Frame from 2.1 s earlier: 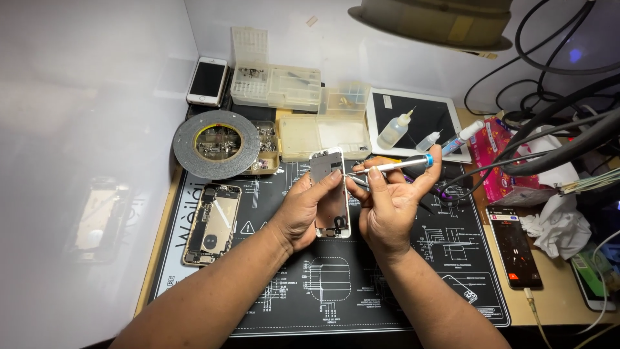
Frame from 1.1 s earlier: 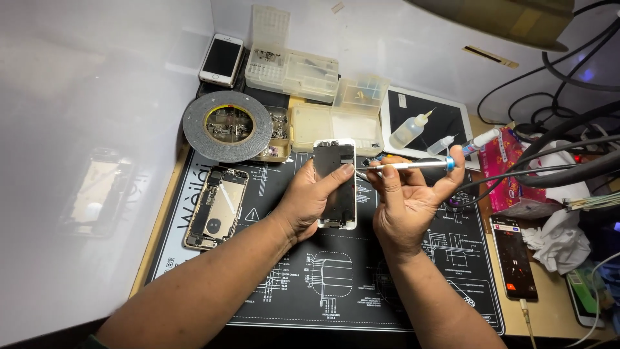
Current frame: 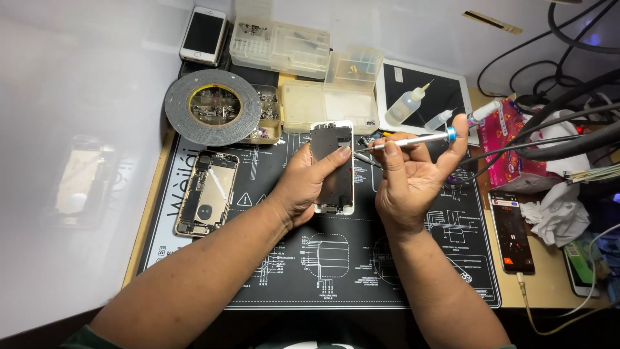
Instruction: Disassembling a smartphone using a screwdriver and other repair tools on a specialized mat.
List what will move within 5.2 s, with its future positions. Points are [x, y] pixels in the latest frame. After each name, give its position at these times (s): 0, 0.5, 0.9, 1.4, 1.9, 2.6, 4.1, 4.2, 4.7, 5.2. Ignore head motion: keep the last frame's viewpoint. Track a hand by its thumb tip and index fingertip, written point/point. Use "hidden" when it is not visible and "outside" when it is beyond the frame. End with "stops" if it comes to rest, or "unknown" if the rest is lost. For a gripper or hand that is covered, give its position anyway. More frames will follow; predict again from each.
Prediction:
white phone screen assembly: [332, 169] [333, 169] [332, 170] [331, 170] [280, 121] [288, 123] [332, 178] stops
silver screwdriver with blue cap: [410, 142] [408, 141] [408, 142] [409, 143] [367, 139] [338, 130] [415, 142] [413, 142] stops
left hand: [352, 147]/[352, 145] [350, 146]/[349, 143] [351, 147]/[349, 148] [351, 146]/[349, 149] [282, 96]/[279, 95] [291, 99]/[286, 104] [346, 143]/[349, 142] stops
right hand: [393, 145]/[465, 125] [385, 146]/[464, 126] [386, 149]/[464, 129] [387, 148]/[465, 127] [348, 155]/[344, 144] [317, 170]/[317, 134] [393, 146]/[473, 124] [388, 146]/[467, 124] stops

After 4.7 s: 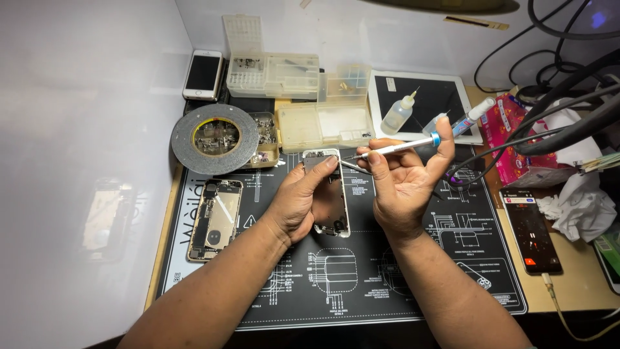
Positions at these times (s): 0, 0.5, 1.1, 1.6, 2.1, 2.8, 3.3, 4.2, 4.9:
white phone screen assembly: [326, 193] [325, 192] [326, 193] [317, 190] [300, 183] stops
silver screwdriver with blue cap: [397, 148] [395, 148] [396, 149] [390, 156] [367, 168] stops
left hand: [337, 158]/[342, 155] [335, 157]/[340, 154] [335, 157]/[340, 157] [326, 164]/[322, 168] [326, 157]/[320, 161] [323, 165]/[316, 163] [323, 157]/[320, 158] stops
right hand: [375, 155]/[450, 124] [373, 155]/[449, 126] [374, 155]/[450, 127] [388, 150]/[415, 136] [369, 158]/[361, 177] [363, 170]/[358, 178] [364, 171]/[363, 172] [368, 171]/[365, 167] [368, 167]/[366, 161]

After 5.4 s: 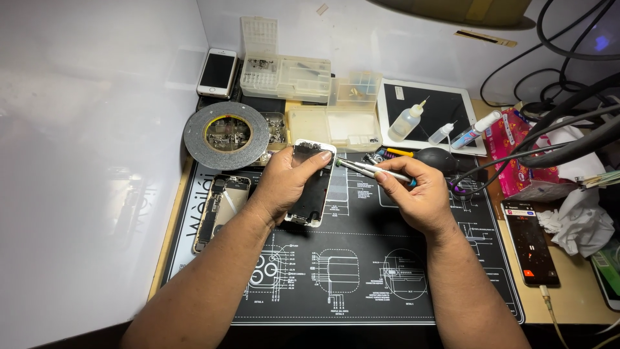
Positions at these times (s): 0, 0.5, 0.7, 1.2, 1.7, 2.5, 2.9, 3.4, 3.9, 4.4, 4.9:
silver screwdriver with blue cap: [380, 171] [381, 171] [380, 172] [378, 174] [381, 175] [377, 173] [379, 184] [365, 182] [375, 186] [377, 190] [371, 193]
left hand: [329, 154]/[328, 155] [330, 154]/[328, 157] [331, 157]/[327, 161] [329, 158]/[324, 163] [325, 162]/[316, 168] [327, 159]/[318, 166] [331, 165]/[326, 166] [328, 169]/[320, 167] [331, 170]/[322, 168] [332, 173]/[322, 170] [336, 175]/[323, 172]
right hand: [379, 172]/[377, 166] [378, 172]/[377, 167] [374, 177]/[375, 167] [381, 169]/[373, 179] [376, 179]/[377, 171] [373, 178]/[371, 169] [369, 184]/[366, 174] [367, 183]/[362, 183] [365, 189]/[366, 179] [361, 190]/[361, 184] [359, 192]/[353, 184]

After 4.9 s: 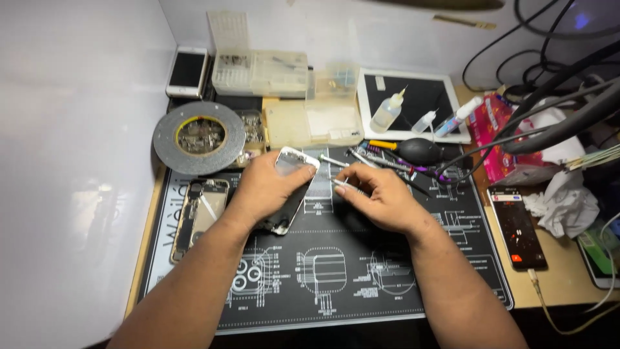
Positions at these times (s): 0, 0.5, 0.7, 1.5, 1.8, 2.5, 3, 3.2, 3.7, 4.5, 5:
white phone screen assembly: [289, 191] [287, 194] [288, 194] [307, 195] [308, 194] [250, 156] [252, 158] stops
silver screwdriver with blue cap: [353, 188] [341, 186] [352, 189] [348, 176] [351, 171] hidden hidden hidden hidden hidden hidden
left hand: [315, 172]/[303, 169] [315, 171]/[304, 171] [313, 175]/[302, 174] [323, 172]/[317, 176] [321, 169]/[318, 174] [254, 120]/[258, 132] [258, 119]/[261, 130] [259, 119]/[262, 131] [263, 124]/[266, 134] stops
right hand: [341, 188]/[335, 180] [338, 186]/[334, 184] [337, 191]/[336, 184] [332, 179]/[334, 170] [335, 175]/[335, 171] [326, 187]/[316, 179] [317, 191]/[305, 185] [327, 194]/[308, 187] [334, 193]/[308, 175] [324, 188]/[320, 181] [309, 187]/[315, 183]

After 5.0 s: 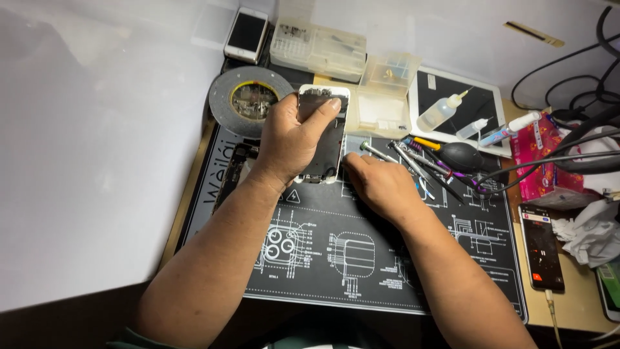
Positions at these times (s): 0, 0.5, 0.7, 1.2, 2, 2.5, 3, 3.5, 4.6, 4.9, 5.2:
white phone screen assembly: [320, 134] [322, 138] [323, 141] [318, 133] [323, 129] [324, 131] [321, 131] [329, 131] [351, 109] [347, 109] [357, 118]
silver screwdriver with blue cap: hidden hidden hidden hidden hidden hidden hidden hidden [412, 172] [405, 168] [392, 161]
left hand: [339, 99]/[335, 114] [338, 108]/[335, 121] [334, 104]/[333, 115] [325, 94]/[325, 104] [329, 93]/[325, 104] [331, 96]/[327, 106] [329, 98]/[325, 107] [340, 92]/[335, 102] [353, 133]/[353, 119] [354, 134]/[348, 120] [363, 142]/[360, 127]
right hand: [350, 172]/[355, 169] [354, 168]/[347, 163] [356, 172]/[350, 167] [358, 169]/[351, 157] [354, 170]/[342, 156] [364, 179]/[351, 171] [358, 178]/[349, 175] [363, 172]/[356, 152] [424, 148]/[411, 128] [402, 171]/[404, 155] [394, 174]/[391, 162]

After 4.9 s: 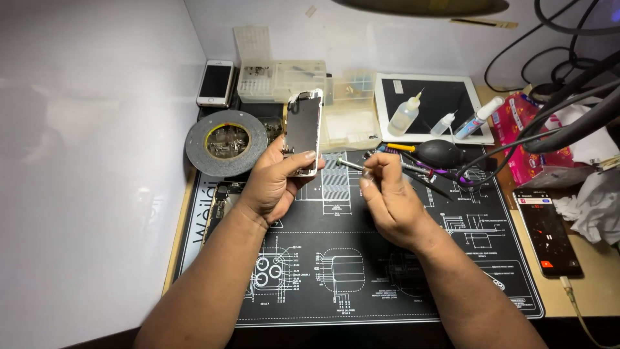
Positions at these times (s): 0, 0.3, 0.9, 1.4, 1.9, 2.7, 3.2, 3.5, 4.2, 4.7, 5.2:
white phone screen assembly: [303, 133] [312, 139] [315, 141] [315, 142] [318, 143] [318, 144] [317, 142] [318, 142] [275, 117] [282, 119] [283, 118]
silver screwdriver with blue cap: [371, 176] [348, 175] [354, 183] [355, 184] [364, 189] [365, 190] [359, 188] [361, 188] hidden hidden hidden
left hand: [314, 154]/[308, 142] [321, 161]/[318, 147] [330, 164]/[322, 144] [331, 164]/[321, 144] [332, 169]/[321, 142] [327, 171]/[319, 145] [327, 170]/[318, 144] [327, 169]/[317, 144] [295, 138]/[280, 125] [298, 141]/[285, 126] [298, 141]/[286, 126]
right hand: [368, 180]/[368, 164] [354, 186]/[347, 176] [357, 185]/[351, 181] [356, 185]/[349, 182] [351, 188]/[352, 181] [353, 191]/[360, 190] [354, 186]/[355, 189] [353, 188]/[355, 187] [351, 193]/[341, 180] [345, 193]/[325, 186] [360, 204]/[335, 185]

